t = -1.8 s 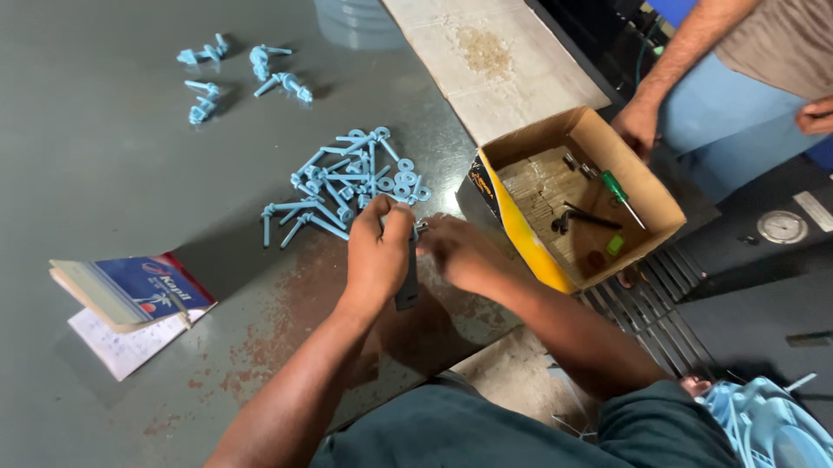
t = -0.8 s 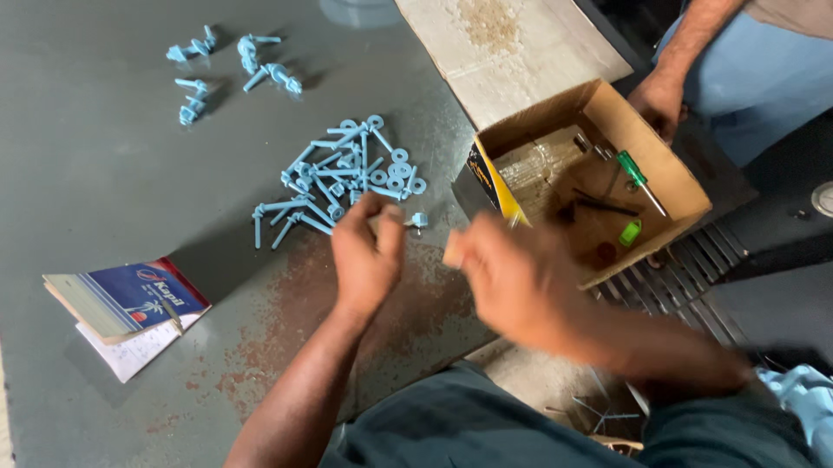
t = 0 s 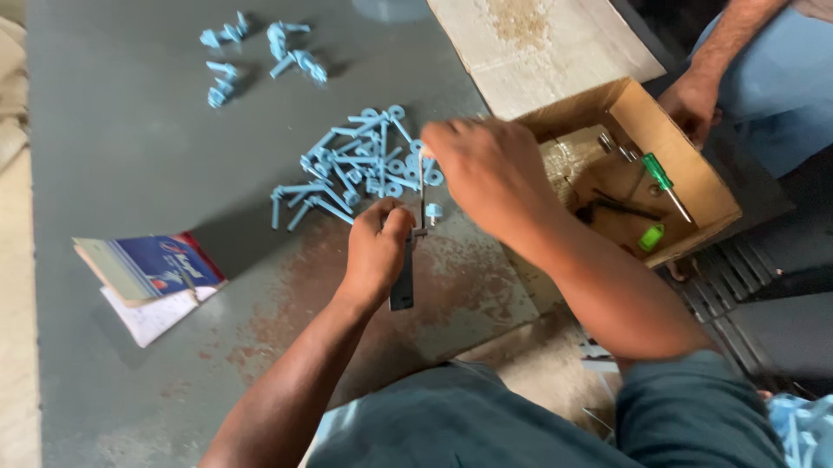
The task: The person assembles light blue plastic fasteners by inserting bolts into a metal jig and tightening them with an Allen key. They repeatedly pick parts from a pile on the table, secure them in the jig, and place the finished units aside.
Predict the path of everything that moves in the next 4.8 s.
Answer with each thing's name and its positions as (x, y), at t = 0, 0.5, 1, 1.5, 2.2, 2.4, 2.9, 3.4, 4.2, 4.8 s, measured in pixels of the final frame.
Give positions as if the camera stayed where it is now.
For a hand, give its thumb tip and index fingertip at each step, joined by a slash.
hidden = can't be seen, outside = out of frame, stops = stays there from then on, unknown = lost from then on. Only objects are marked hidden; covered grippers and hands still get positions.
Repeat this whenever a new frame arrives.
dark metal jig block: (402, 276) (348, 287) (350, 292) (361, 271) (376, 273) (361, 240) (351, 259) (352, 272) (322, 257) (326, 273)
Allen key: (423, 190) (397, 240) (376, 282) (388, 265) (417, 196) (414, 200) (406, 208) (398, 217) (363, 256) (375, 247)
short metal socket bolt: (419, 233) (371, 247) (379, 255) (383, 228) (411, 234) (384, 194) (380, 216) (387, 232) (349, 214) (354, 236)
left hand: (402, 211)/(410, 221) (362, 219)/(371, 230) (375, 233)/(385, 238) (371, 203)/(381, 218) (393, 205)/(400, 218) (364, 174)/(376, 186) (360, 196)/(370, 206) (361, 207)/(370, 217) (321, 196)/(332, 202) (328, 217)/(336, 224)
right hand: (437, 154)/(445, 161) (379, 236)/(381, 221) (367, 301)/(378, 302) (384, 286)/(396, 283) (423, 165)/(420, 163) (422, 231)/(424, 231) (417, 214)/(416, 218) (415, 203)/(411, 204) (391, 299)/(380, 293) (389, 270)/(384, 274)

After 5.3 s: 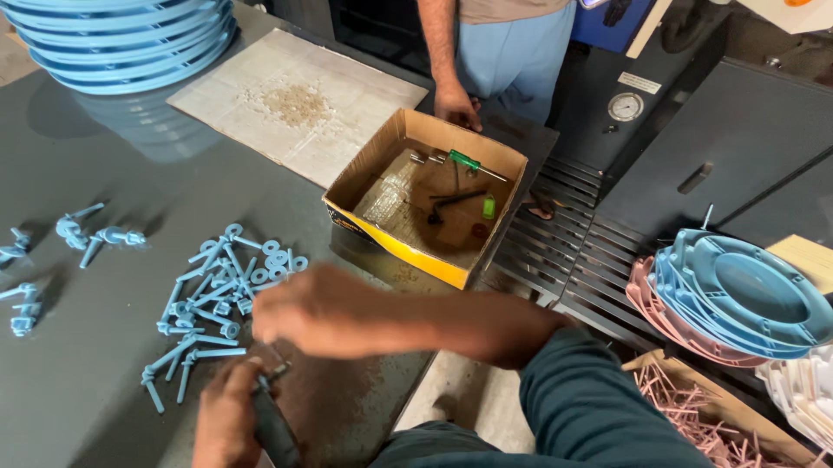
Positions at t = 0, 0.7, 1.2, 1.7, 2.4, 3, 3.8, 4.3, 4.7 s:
dark metal jig block: (272, 426) (252, 423) (247, 433) (281, 421) (269, 419) (249, 444) stops
Allen key: (276, 354) (318, 365) (303, 408) stops
short metal socket bolt: (279, 371) (295, 341) hidden hidden hidden (425, 209) stops
light blue plastic nut: (313, 293) (313, 293) (313, 293) (313, 293) (313, 293) (313, 293) (305, 310) (235, 391) (241, 386)
left hand: (255, 390)/(263, 364) (226, 363)/(242, 367) (234, 363)/(247, 375) (297, 373)/(275, 359) (278, 367)/(267, 367) (217, 374)/(220, 385) (223, 383)/(219, 377) (201, 381)/(211, 384) (203, 380)/(215, 381)
right hand: (286, 334)/(278, 334) (335, 371)/(336, 368) (298, 343)/(280, 348) (294, 348)/(272, 346) (359, 253)/(353, 239) (256, 401)/(253, 385) (308, 324)/(304, 302) (252, 388)/(235, 380) (252, 385)/(240, 380)

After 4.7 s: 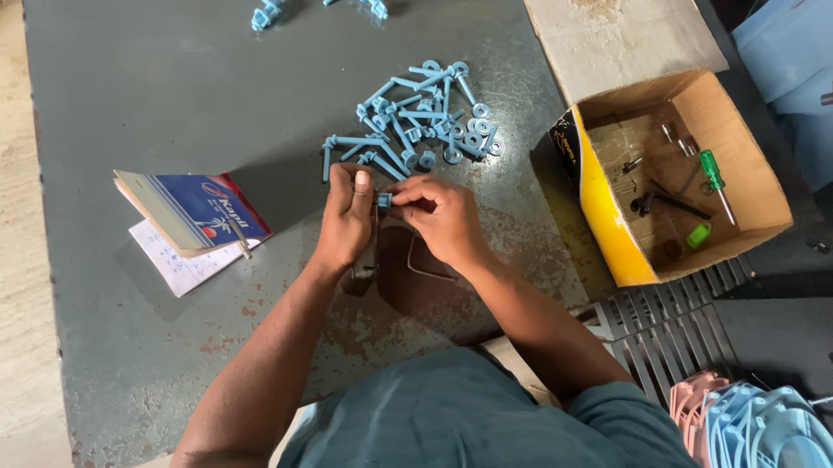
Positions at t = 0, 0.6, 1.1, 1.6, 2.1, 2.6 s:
dark metal jig block: (366, 247) (376, 238) (357, 224) (362, 228) (361, 249) (362, 237)
Allen key: (410, 255) (413, 243) (415, 233) (424, 317) (432, 348) (442, 278)
light blue plastic nut: (384, 200) (407, 177) (424, 159) stops
left hand: (364, 173)/(368, 180) (387, 174)/(379, 166) (363, 174)/(342, 158) (355, 169)/(345, 164) (369, 196)/(362, 187) (355, 179)/(365, 188)
right hand: (401, 207)/(398, 197) (408, 191)/(400, 182) (417, 298)/(433, 275) (439, 362)/(438, 350) (442, 336)/(436, 334) (478, 290)/(476, 309)

